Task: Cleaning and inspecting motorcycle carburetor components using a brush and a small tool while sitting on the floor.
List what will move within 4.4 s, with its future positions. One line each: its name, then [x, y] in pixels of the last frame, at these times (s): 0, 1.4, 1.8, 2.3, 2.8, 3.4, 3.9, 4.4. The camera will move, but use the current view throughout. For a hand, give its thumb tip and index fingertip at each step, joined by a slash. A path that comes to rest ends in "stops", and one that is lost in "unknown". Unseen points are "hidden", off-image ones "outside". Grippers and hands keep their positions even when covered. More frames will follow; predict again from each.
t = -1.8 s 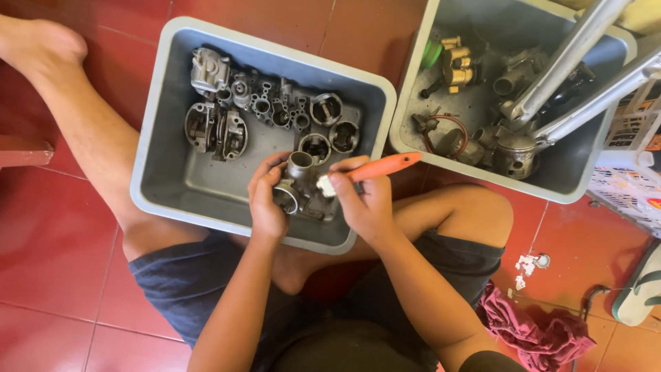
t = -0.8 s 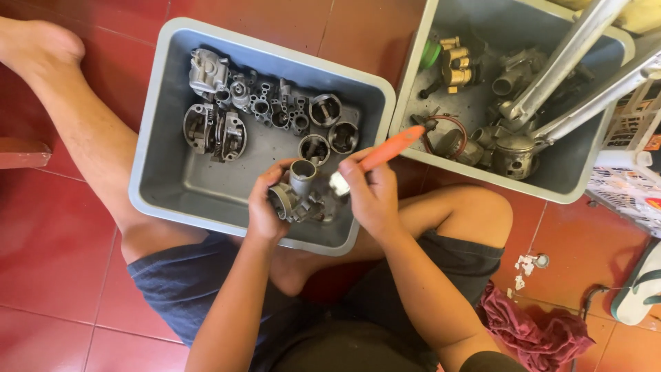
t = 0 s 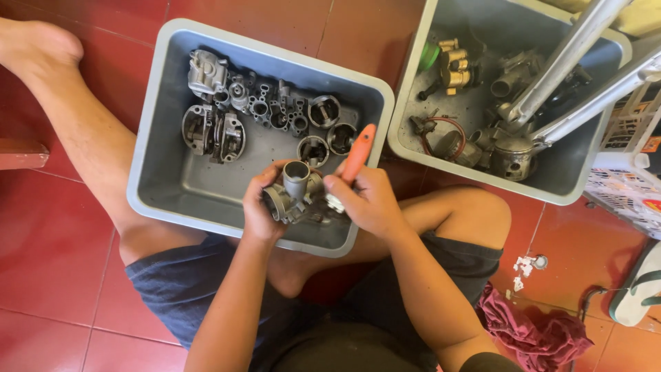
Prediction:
orange-handled paintbrush: [348, 175] [345, 173] [349, 173] [348, 173] [354, 167] [371, 159] [367, 177] [362, 173]
silver carburetor body: [293, 193] [278, 182] [281, 181] [288, 188] [285, 184] [283, 182] [279, 185] [287, 173]
left hand: [269, 173]/[296, 157] [243, 155]/[278, 160] [253, 160]/[273, 163] [259, 161]/[276, 167] [255, 159]/[273, 167] [253, 160]/[270, 164] [252, 159]/[287, 170] [262, 158]/[288, 160]
right hand: [327, 182]/[329, 190] [322, 181]/[321, 182] [327, 175]/[322, 178] [326, 180]/[326, 183] [336, 168]/[334, 172] [354, 156]/[348, 158] [342, 182]/[344, 176] [337, 176]/[336, 176]

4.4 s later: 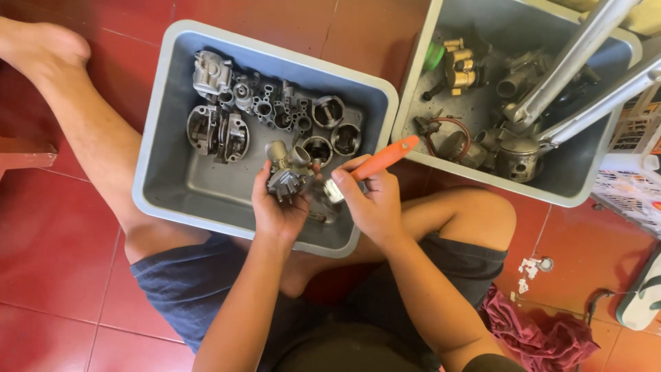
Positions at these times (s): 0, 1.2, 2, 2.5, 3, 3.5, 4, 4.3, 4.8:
orange-handled paintbrush: [362, 173] [337, 174] [337, 177] [295, 182] [291, 201] [289, 204] [339, 185] [336, 185] [351, 172]
silver carburetor body: [287, 173] [284, 174] [279, 171] [223, 163] [262, 163] [256, 168] [252, 171] stops
left hand: [262, 158]/[288, 160] [259, 169]/[287, 164] [250, 161]/[284, 155] [191, 150]/[226, 159] [267, 166]/[247, 155] [253, 169]/[242, 156] [303, 189]/[304, 168] [301, 184]/[306, 176] [287, 171]/[295, 171]
right hand: [336, 175]/[336, 175] [314, 177]/[318, 178] [318, 179]/[322, 180] [302, 196]/[300, 177] [298, 202]/[297, 204] [293, 200]/[294, 202] [315, 182]/[312, 175] [309, 189]/[306, 182] [359, 152]/[331, 160]

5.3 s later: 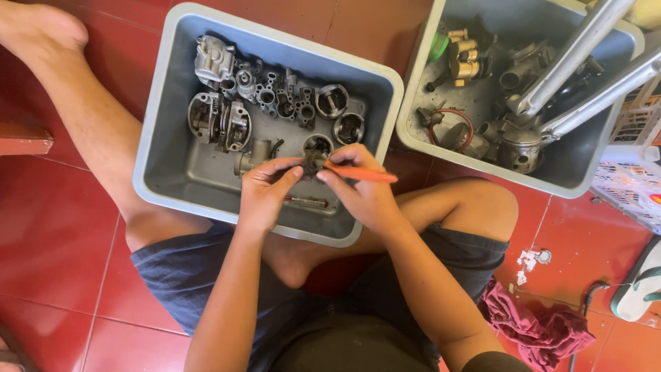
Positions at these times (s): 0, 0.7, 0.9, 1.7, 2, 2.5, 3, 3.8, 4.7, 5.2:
orange-handled paintbrush: [349, 173] [346, 165] [343, 171] [343, 179] [348, 175] [337, 172] [342, 178] [333, 177] [344, 178] [338, 180]
left hand: [302, 170]/[302, 162] [303, 170]/[283, 166] [303, 171]/[283, 167] [303, 171]/[282, 169] [305, 171]/[282, 169] [307, 174]/[286, 172] [308, 172]/[285, 172] [309, 174]/[287, 176] [306, 172]/[282, 175] [298, 170]/[275, 172]
right hand: [321, 176]/[333, 162] [328, 161]/[334, 157] [323, 170]/[329, 167] [321, 177]/[327, 172] [326, 171]/[330, 167] [323, 166]/[325, 163] [324, 174]/[328, 171] [318, 171]/[322, 169] [324, 174]/[328, 171] [323, 178]/[328, 178]

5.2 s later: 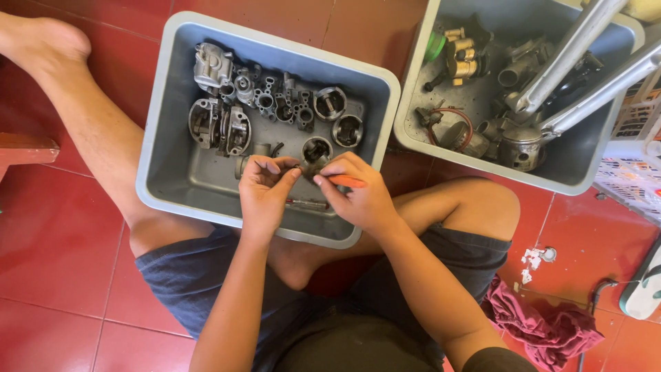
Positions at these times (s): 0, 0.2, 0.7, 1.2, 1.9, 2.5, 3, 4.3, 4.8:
orange-handled paintbrush: [334, 179] [342, 176] [338, 179] [349, 176] [343, 177] [347, 176] [352, 173] [343, 174] [353, 172]
right hand: [319, 177]/[324, 177] [319, 171]/[326, 169] [316, 178]/[326, 180] [323, 170]/[332, 172] [319, 171]/[327, 170] [323, 174]/[335, 185] [324, 167]/[333, 165] [319, 171]/[329, 169] [327, 170]/[335, 167]

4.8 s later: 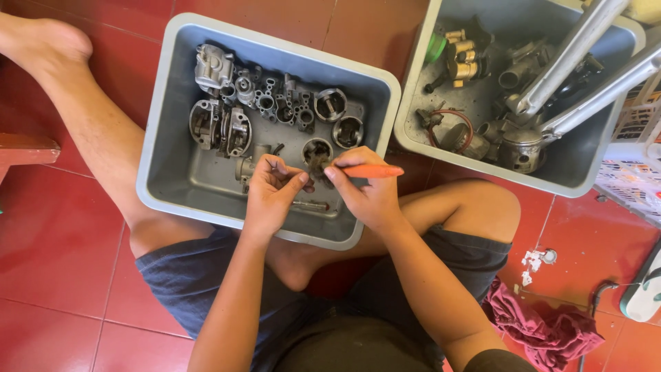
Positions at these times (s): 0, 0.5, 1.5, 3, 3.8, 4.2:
orange-handled paintbrush: [354, 172] [346, 169] [348, 176] [366, 158] [357, 170] [355, 176]
right hand: [328, 170]/[336, 167] [322, 166]/[332, 164] [322, 171]/[330, 168] [340, 159]/[350, 153] [329, 172]/[338, 168] [325, 175]/[334, 174]

